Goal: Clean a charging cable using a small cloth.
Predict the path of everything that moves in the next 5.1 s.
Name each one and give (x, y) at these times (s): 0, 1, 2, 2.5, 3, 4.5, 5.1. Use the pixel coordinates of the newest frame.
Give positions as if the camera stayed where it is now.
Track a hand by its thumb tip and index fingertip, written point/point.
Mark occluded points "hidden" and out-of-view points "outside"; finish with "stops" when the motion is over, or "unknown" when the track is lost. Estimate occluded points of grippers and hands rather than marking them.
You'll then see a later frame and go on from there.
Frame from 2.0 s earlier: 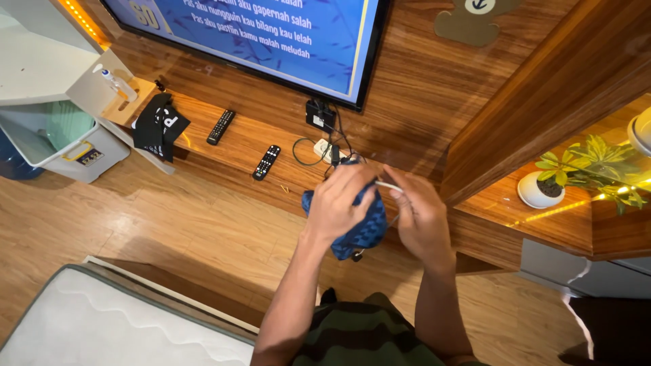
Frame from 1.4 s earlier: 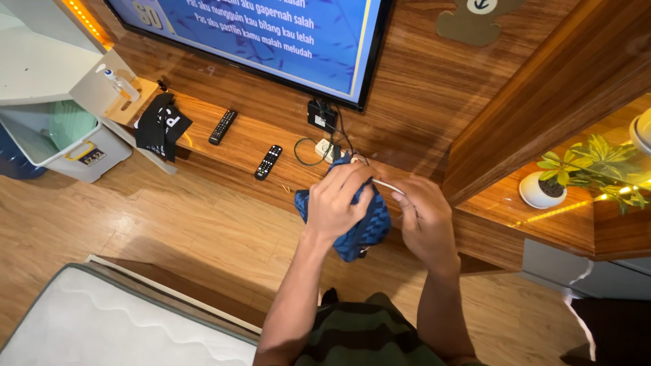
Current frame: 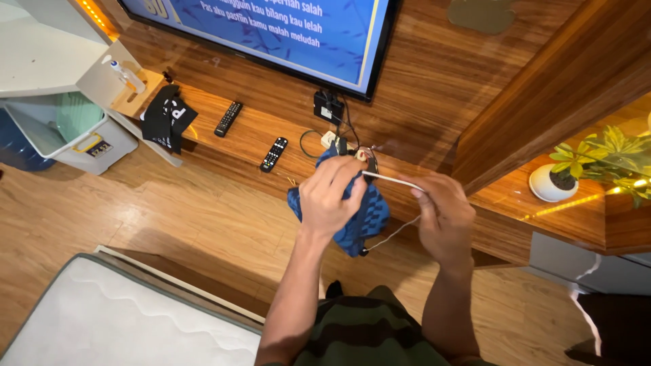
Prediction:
blue patterned cloth: (354, 209) (364, 214) (365, 221) (373, 235) (372, 236) (331, 219) (331, 215)
white charging cable with black adapter: (407, 184) (408, 189) (440, 178) (389, 200) (387, 201) (402, 177) (394, 189)
left hand: (360, 174)/(361, 166) (378, 181)/(377, 171) (372, 186)/(361, 159) (375, 204)/(371, 167) (385, 198)/(382, 186) (369, 180)/(370, 169) (373, 183)/(373, 169)
right hand: (413, 187)/(409, 176) (411, 190)/(409, 181) (442, 190)/(433, 180) (395, 200)/(391, 181) (391, 208)/(387, 194) (417, 181)/(427, 153) (390, 189)/(391, 158)

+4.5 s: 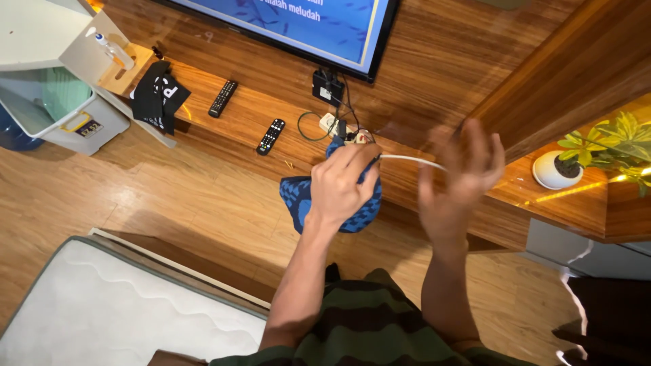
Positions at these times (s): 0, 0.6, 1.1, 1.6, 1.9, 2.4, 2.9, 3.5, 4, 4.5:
blue patterned cloth: (334, 201) (334, 198) (341, 196) (336, 195) (327, 193) (340, 198) (320, 192) (328, 192) (352, 198) (347, 196)
white charging cable with black adapter: (409, 159) (401, 170) (401, 162) (391, 159) (393, 153) (393, 157) (399, 153) (407, 157) (409, 162) (400, 164)
left hand: (375, 161)/(375, 150) (378, 164)/(379, 150) (365, 157)/(366, 145) (375, 163)/(377, 149) (357, 153)/(358, 140) (360, 158)/(362, 143) (358, 156)/(359, 141) (362, 155)/(363, 141) (378, 159)/(381, 145) (382, 161)/(385, 148)
right hand: (424, 162)/(436, 133) (396, 171)/(399, 138) (425, 162)/(416, 162) (401, 161)/(396, 154) (420, 155)/(415, 150) (413, 158)/(410, 155) (419, 156)/(417, 148) (431, 157)/(428, 156) (419, 160)/(418, 158) (405, 166)/(405, 161)

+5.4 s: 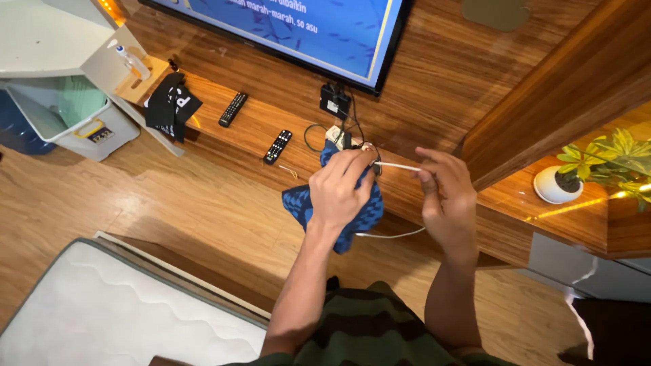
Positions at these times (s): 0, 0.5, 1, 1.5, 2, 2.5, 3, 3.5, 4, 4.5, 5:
blue patterned cloth: (340, 205) (342, 207) (341, 205) (337, 206) (336, 206) (336, 206) (333, 201) (336, 208) (346, 213) (327, 200) (339, 208)
white charging cable with black adapter: (409, 170) (407, 174) (407, 172) (396, 175) (386, 178) (392, 182) (406, 176) (405, 178) (385, 180) (390, 180) (401, 181)
left hand: (370, 170)/(371, 154) (362, 166)/(364, 153) (363, 167)/(364, 154) (362, 169)/(364, 156) (366, 174)/(367, 160) (369, 172)/(370, 160) (363, 168)/(364, 156) (352, 168)/(354, 156) (367, 177)/(367, 164) (362, 171)/(364, 159) (363, 174)/(363, 160)
right hand: (419, 170)/(418, 172) (422, 173)/(421, 170) (419, 171)/(418, 168) (405, 176)/(401, 171) (392, 179)/(392, 174) (387, 184)/(391, 172) (410, 179)/(413, 177) (419, 178)/(416, 184) (388, 184)/(385, 178) (394, 184)/(398, 174) (409, 183)/(410, 187)

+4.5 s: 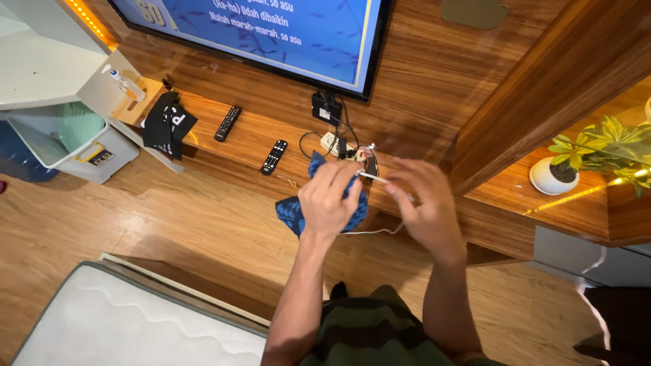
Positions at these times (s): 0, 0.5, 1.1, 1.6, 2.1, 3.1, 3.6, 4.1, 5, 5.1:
blue patterned cloth: (323, 205) (336, 213) (343, 217) (341, 212) (348, 211) (359, 229) (350, 214) (362, 212) (347, 197) (342, 198)
white charging cable with black adapter: (384, 183) (396, 184) (384, 183) (376, 185) (404, 179) (388, 170) (375, 162) (399, 158) (396, 165) (398, 167)
left hand: (356, 176)/(358, 164) (357, 178)/(357, 165) (362, 180)/(363, 167) (367, 181)/(366, 169) (368, 179)/(355, 158) (379, 194)/(367, 170) (372, 185)/(355, 157) (382, 192)/(369, 165) (374, 183)/(370, 172) (371, 185)/(368, 174)
right hand: (388, 187)/(392, 177) (403, 185)/(405, 189) (388, 187)/(392, 188) (375, 191)/(378, 191) (420, 172)/(412, 189) (390, 178)/(402, 157) (368, 197)/(373, 172) (396, 176)/(394, 154) (396, 180)/(382, 163) (398, 181)/(387, 163)

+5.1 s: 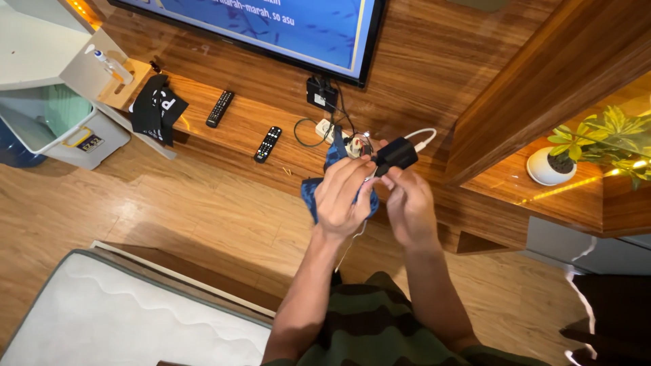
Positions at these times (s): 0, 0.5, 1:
blue patterned cloth: (339, 188) (351, 193) (343, 199)
white charging cable with black adapter: (397, 155) (385, 156) (376, 158)
left hand: (368, 174)/(365, 163) (360, 167)/(349, 153) (348, 169)/(335, 157)
right hand: (396, 169)/(385, 150) (396, 167)/(378, 152) (380, 171)/(371, 151)

